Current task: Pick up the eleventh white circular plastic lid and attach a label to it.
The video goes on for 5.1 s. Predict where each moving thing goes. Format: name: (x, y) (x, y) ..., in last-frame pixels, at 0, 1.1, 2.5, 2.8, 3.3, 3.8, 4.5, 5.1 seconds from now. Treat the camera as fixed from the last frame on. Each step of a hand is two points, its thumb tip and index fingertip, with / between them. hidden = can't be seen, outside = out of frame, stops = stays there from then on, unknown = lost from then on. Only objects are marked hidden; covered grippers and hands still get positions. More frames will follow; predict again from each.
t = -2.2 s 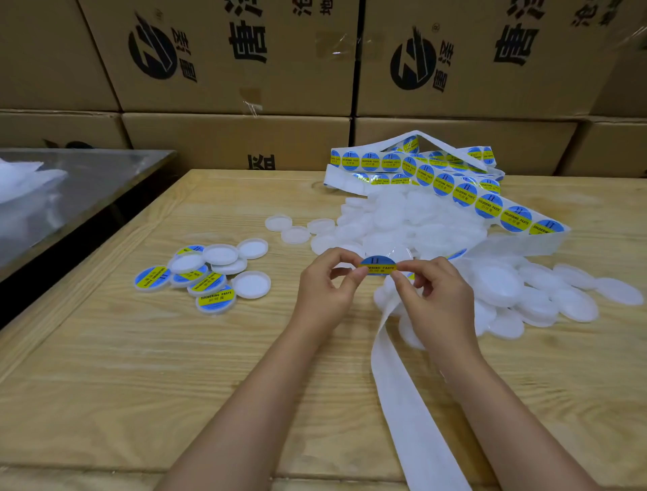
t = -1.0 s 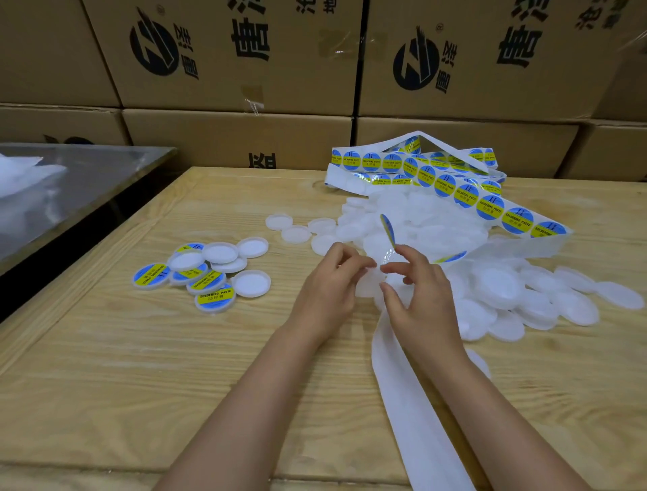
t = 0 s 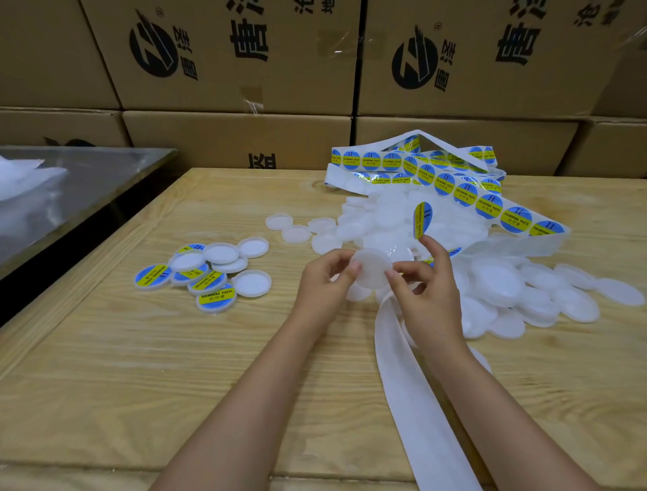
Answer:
white plastic lid: (371, 268) (379, 273) (381, 276) (382, 276) (385, 274) (395, 277) (388, 273) (370, 272)
round blue and yellow label: (423, 220) (384, 268) (381, 275) (382, 275) (385, 274) (397, 276) (389, 272) (371, 271)
left hand: (358, 263)/(367, 260) (358, 262)/(370, 265) (366, 266)/(373, 273) (368, 266)/(374, 273) (369, 266)/(378, 273) (379, 271)/(384, 279) (368, 264)/(379, 269) (358, 265)/(366, 257)
right hand: (385, 269)/(415, 234) (398, 263)/(397, 268) (392, 269)/(394, 280) (392, 270)/(399, 279) (400, 266)/(398, 260) (378, 263)/(407, 266) (406, 258)/(405, 264) (390, 266)/(402, 259)

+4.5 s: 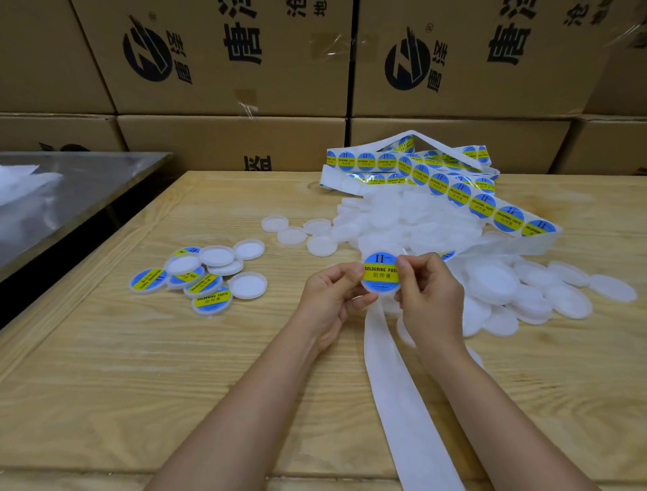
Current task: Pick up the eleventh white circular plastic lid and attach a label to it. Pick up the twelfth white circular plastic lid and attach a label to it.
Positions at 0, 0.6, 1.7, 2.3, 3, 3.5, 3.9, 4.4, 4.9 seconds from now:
white plastic lid: (381, 273) (364, 272) hidden (218, 273) stops
white plastic lid: hidden hidden (352, 285) (352, 285) (352, 285) (352, 285) (352, 285) (352, 285) (367, 282)
round blue and yellow label: (381, 272) (364, 271) hidden (218, 272) stops
round blue and yellow label: hidden hidden (409, 273) (380, 281) (381, 290) (361, 255) (375, 263) (376, 242) (390, 237)
long backing strip of labels: (446, 257) (446, 257) (434, 255) (429, 253) (435, 258) (440, 261) stops
left hand: (362, 265)/(373, 270) (352, 265)/(360, 258) (217, 251)/(218, 238) (373, 283)/(383, 253) (377, 284)/(372, 275) (348, 261)/(349, 258) (362, 268)/(358, 236) (364, 294)/(348, 256) (354, 298)/(361, 239)
right hand: (399, 258)/(398, 264) (383, 266)/(395, 259) (419, 278)/(436, 243) (387, 283)/(387, 255) (401, 268)/(389, 270) (416, 275)/(408, 272) (392, 270)/(389, 270) (391, 280)/(388, 252) (385, 274)/(394, 245)

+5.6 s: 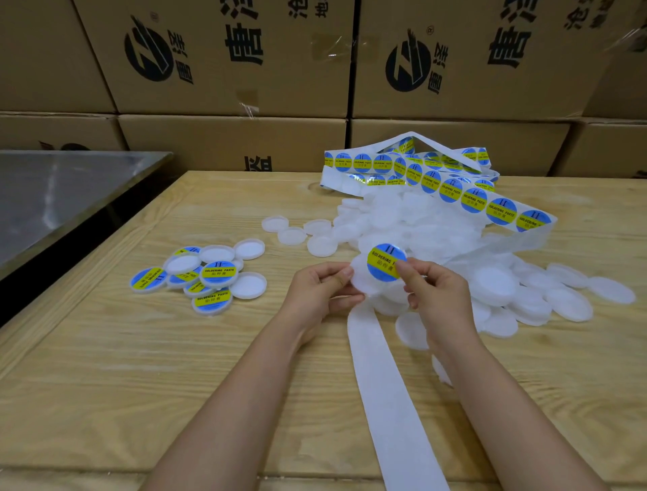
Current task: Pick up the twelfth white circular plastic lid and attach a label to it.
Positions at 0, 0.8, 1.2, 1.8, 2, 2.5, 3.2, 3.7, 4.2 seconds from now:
white plastic lid: (370, 274) (372, 280) (374, 282) (377, 276) (380, 276) (387, 283) (376, 277) (369, 279) (234, 243)
round blue and yellow label: (386, 262) (374, 279) (375, 282) (377, 275) (380, 275) (389, 281) (376, 277) (369, 279) (236, 243)
left hand: (350, 271)/(358, 270) (353, 274)/(360, 273) (356, 274)/(362, 275) (361, 271)/(366, 275) (364, 271)/(370, 273) (369, 279)/(372, 283) (359, 271)/(368, 275) (358, 271)/(362, 267) (218, 238)/(221, 228)
right hand: (396, 261)/(396, 266) (383, 274)/(391, 293) (382, 275)/(390, 294) (387, 272)/(401, 249) (399, 269)/(394, 262) (370, 266)/(403, 272) (394, 264)/(396, 275) (388, 268)/(388, 270) (421, 259)/(421, 253)

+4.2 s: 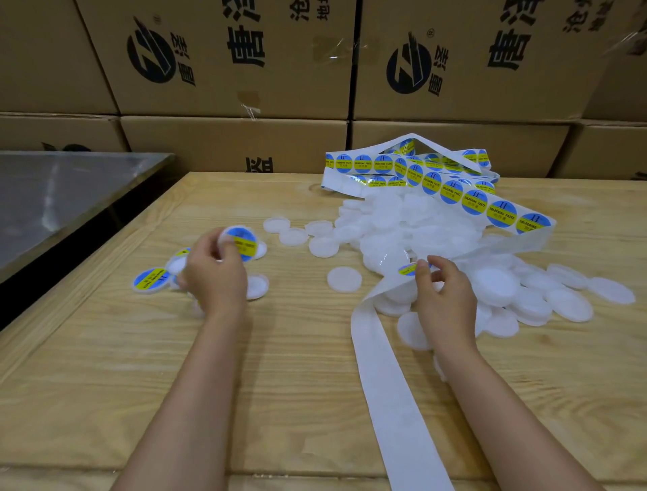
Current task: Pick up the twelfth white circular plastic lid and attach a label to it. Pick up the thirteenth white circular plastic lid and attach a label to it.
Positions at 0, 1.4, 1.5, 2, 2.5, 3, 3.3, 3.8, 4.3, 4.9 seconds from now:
white plastic lid: (238, 244) (211, 270) stops
white plastic lid: (345, 279) (345, 279) (345, 279) (345, 279) (345, 279) (346, 279) (347, 279) (348, 278) (376, 280) (377, 272)
round blue and yellow label: (240, 244) (211, 269) stops
round blue and yellow label: (411, 268) (387, 282) (380, 285) (382, 292) (375, 263) (378, 266) (383, 261) (370, 243) (403, 233) (414, 227)
left hand: (221, 239)/(224, 229) (381, 288)/(389, 250) (378, 288)/(387, 256) (385, 290)/(377, 274) (359, 266)/(360, 264) (362, 267)/(359, 265) (356, 266)/(371, 244) (362, 285)/(342, 252) (380, 297)/(377, 263) (367, 280)/(366, 268)
right hand: (422, 259)/(423, 254) (398, 291)/(400, 255) (389, 284)/(390, 261) (399, 264)/(392, 269) (432, 277)/(425, 268) (391, 269)/(388, 266) (394, 267)/(392, 268) (378, 282)/(378, 254) (388, 273)/(403, 244) (391, 274)/(412, 241)

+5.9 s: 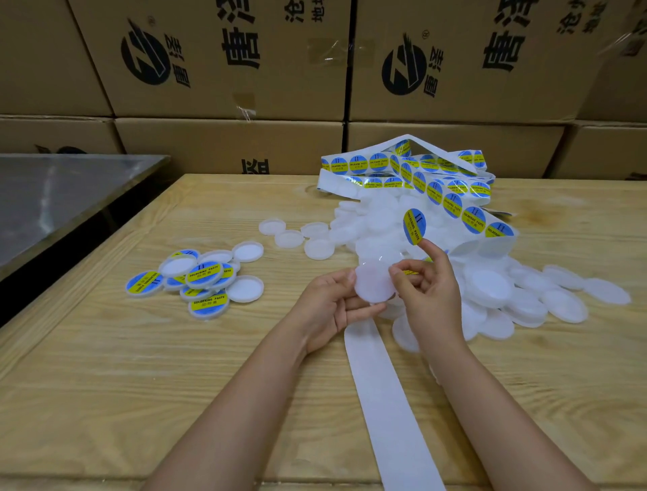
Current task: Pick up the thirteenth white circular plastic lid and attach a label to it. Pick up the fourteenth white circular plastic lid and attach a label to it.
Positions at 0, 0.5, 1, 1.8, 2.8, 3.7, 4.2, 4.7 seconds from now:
white plastic lid: (374, 281) (372, 280) (373, 282) (373, 278) (374, 275) (380, 284) (253, 252) hidden
round blue and yellow label: (414, 226) (374, 279) (373, 281) (373, 277) (374, 274) (381, 283) hidden hidden
long backing strip of labels: (449, 253) (449, 253) (449, 253) (449, 253) (449, 253) (449, 253) (449, 253) (429, 260)
left hand: (359, 273)/(381, 274) (356, 273)/(377, 274) (358, 272)/(378, 274) (359, 270)/(378, 278) (360, 270)/(377, 270) (365, 273)/(385, 277) (256, 243)/(265, 225) (211, 264)/(207, 256)
right hand: (393, 265)/(412, 240) (388, 270)/(384, 279) (386, 272)/(385, 285) (382, 273)/(392, 260) (358, 279)/(387, 268) (368, 277)/(397, 277) (404, 268)/(409, 249) (419, 272)/(413, 264)

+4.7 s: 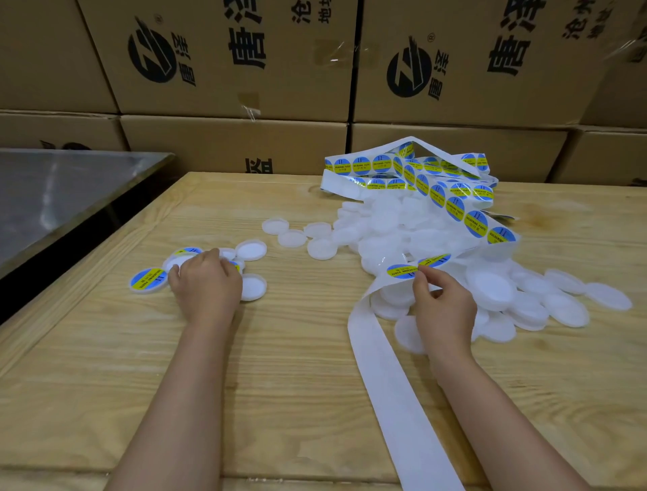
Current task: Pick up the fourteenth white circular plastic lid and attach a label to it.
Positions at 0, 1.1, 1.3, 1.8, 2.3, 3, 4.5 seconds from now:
round blue and yellow label: (402, 271) (378, 289) (379, 293) (382, 300) (380, 272) (381, 265) (406, 235)
long backing strip of labels: (435, 261) (427, 261) (432, 264) (432, 258) (452, 262) (458, 266) (458, 266)
left hand: (215, 262)/(210, 254) (376, 288)/(388, 263) (379, 291)/(381, 268) (381, 289)/(380, 284) (365, 273)/(360, 273) (358, 266)/(365, 254) (355, 269)/(358, 253)
right hand: (422, 273)/(416, 265) (393, 278)/(394, 254) (393, 273)/(390, 258) (401, 278)/(393, 263) (420, 288)/(417, 270) (397, 275)/(393, 273) (388, 272)/(406, 245)

